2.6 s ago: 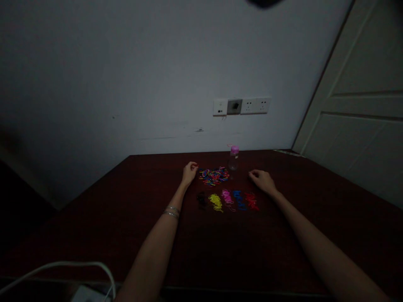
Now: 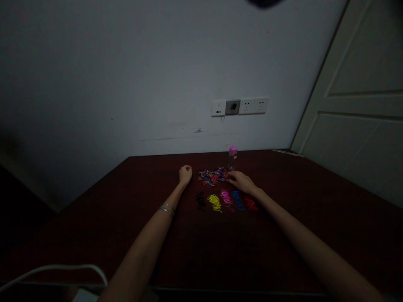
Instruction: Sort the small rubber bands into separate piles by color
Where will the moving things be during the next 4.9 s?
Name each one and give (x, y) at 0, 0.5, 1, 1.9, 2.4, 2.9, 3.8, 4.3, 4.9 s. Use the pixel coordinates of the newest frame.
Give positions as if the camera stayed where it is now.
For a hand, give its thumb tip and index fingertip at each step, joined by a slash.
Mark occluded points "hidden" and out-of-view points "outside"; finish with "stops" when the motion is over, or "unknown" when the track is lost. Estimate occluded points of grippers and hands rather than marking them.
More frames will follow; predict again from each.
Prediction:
blue rubber band: hidden hidden (226, 179) (236, 189) (236, 190) hidden hidden hidden hidden
left hand: (190, 169)/(192, 168) (190, 169)/(192, 169) (190, 170)/(192, 169) (190, 170)/(192, 169) (195, 173)/(197, 173) (198, 180)/(199, 178) (196, 174)/(196, 175) stops
right hand: (228, 180)/(226, 179) (228, 180)/(227, 180) (229, 180)/(228, 181) (240, 188)/(238, 190) (238, 186)/(236, 187) (239, 182)/(238, 184) stops

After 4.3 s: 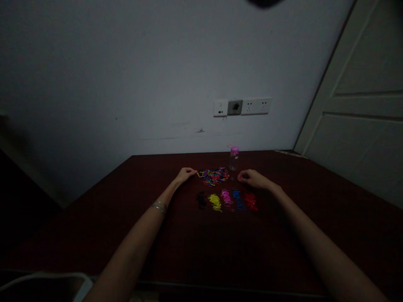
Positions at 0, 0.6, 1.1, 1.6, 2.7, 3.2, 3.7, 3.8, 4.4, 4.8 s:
pink rubber band: hidden hidden (196, 173) (212, 173) hidden hidden hidden hidden hidden hidden
left hand: (197, 172)/(197, 174) (197, 172)/(197, 172) (197, 170)/(198, 170) (212, 172)/(212, 171) (203, 161)/(204, 161) (188, 166)/(190, 167) stops
right hand: (240, 181)/(239, 182) (240, 181)/(239, 182) (240, 181)/(239, 182) (242, 181)/(240, 182) (238, 180)/(236, 181) (226, 180)/(225, 180) (225, 181)/(224, 181) (225, 180)/(224, 181) (226, 178)/(224, 178) (230, 183)/(230, 184)

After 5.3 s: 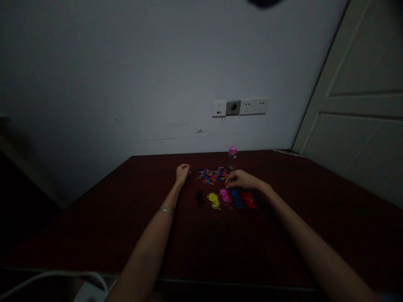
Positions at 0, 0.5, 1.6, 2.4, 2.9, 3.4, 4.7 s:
yellow rubber band: hidden (198, 177) (199, 179) (201, 179) (213, 192) hidden hidden
left hand: (189, 168)/(190, 167) (195, 176)/(196, 177) (197, 178)/(197, 178) (199, 179)/(199, 179) (211, 190)/(211, 190) (208, 175)/(205, 180) (195, 168)/(196, 173)
right hand: (227, 188)/(226, 187) (231, 178)/(230, 180) (232, 178)/(232, 180) (233, 179)/(232, 180) (233, 180)/(233, 181) (233, 180)/(232, 181) (229, 178)/(228, 178)

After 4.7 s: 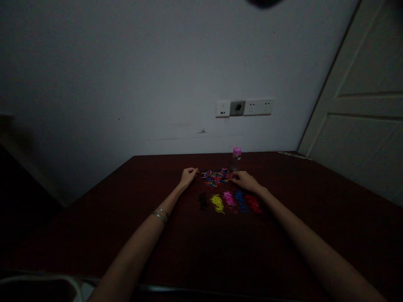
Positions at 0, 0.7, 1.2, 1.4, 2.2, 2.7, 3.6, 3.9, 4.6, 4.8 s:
yellow rubber band: hidden hidden (231, 175) (233, 174) (231, 175) (216, 193) hidden hidden hidden hidden
pink rubber band: hidden hidden hidden hidden hidden hidden hidden (203, 176) (206, 175) (215, 180)
left hand: (198, 169)/(198, 174) (199, 171)/(199, 174) (198, 171)/(200, 174) (199, 171)/(200, 174) (199, 172)/(200, 175) (200, 175)/(201, 175) (202, 178)/(202, 178) (202, 177)/(202, 178) (205, 176)/(204, 176) (216, 178)/(215, 179)
right hand: (232, 180)/(231, 180) (232, 179)/(232, 180) (234, 174)/(234, 176) (235, 174)/(235, 175) (234, 175)/(233, 177) (222, 191)/(221, 194) (236, 176)/(235, 178) (239, 176)/(237, 178) stops

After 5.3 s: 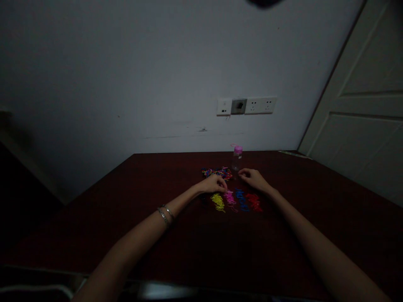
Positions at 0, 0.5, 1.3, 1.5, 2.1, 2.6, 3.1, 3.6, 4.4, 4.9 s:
black rubber band: hidden hidden (228, 171) (226, 169) (206, 190) hidden hidden hidden hidden hidden
left hand: (228, 192)/(228, 193) (208, 168)/(208, 171) (197, 168)/(199, 170) (197, 169)/(200, 171) (198, 170)/(201, 171) (202, 174)/(202, 174) (202, 177)/(202, 177) (200, 172)/(201, 172) (199, 173)/(200, 174) (198, 170)/(201, 169)
right hand: (241, 176)/(238, 176) (237, 179)/(233, 177) (231, 171)/(230, 171) (229, 170)/(227, 170) (209, 189)/(208, 190) (220, 178)/(216, 175) (252, 169)/(249, 169) stops

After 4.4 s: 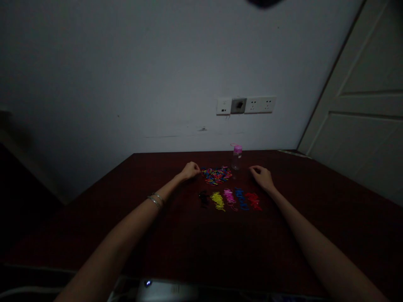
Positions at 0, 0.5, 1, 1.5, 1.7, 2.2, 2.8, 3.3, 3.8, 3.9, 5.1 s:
blue rubber band: (201, 172) (200, 169) (213, 171) (235, 184) (236, 185) (238, 187) (237, 186) (240, 192) (240, 191) (240, 191) hidden
left hand: (198, 172)/(200, 173) (197, 170)/(200, 169) (211, 171)/(213, 170) (232, 186)/(236, 184) (233, 187)/(237, 186) (238, 189)/(239, 186) (234, 187)/(238, 185) (237, 191)/(239, 193) (237, 189)/(238, 191) (237, 187)/(239, 190) (196, 196)/(197, 196)

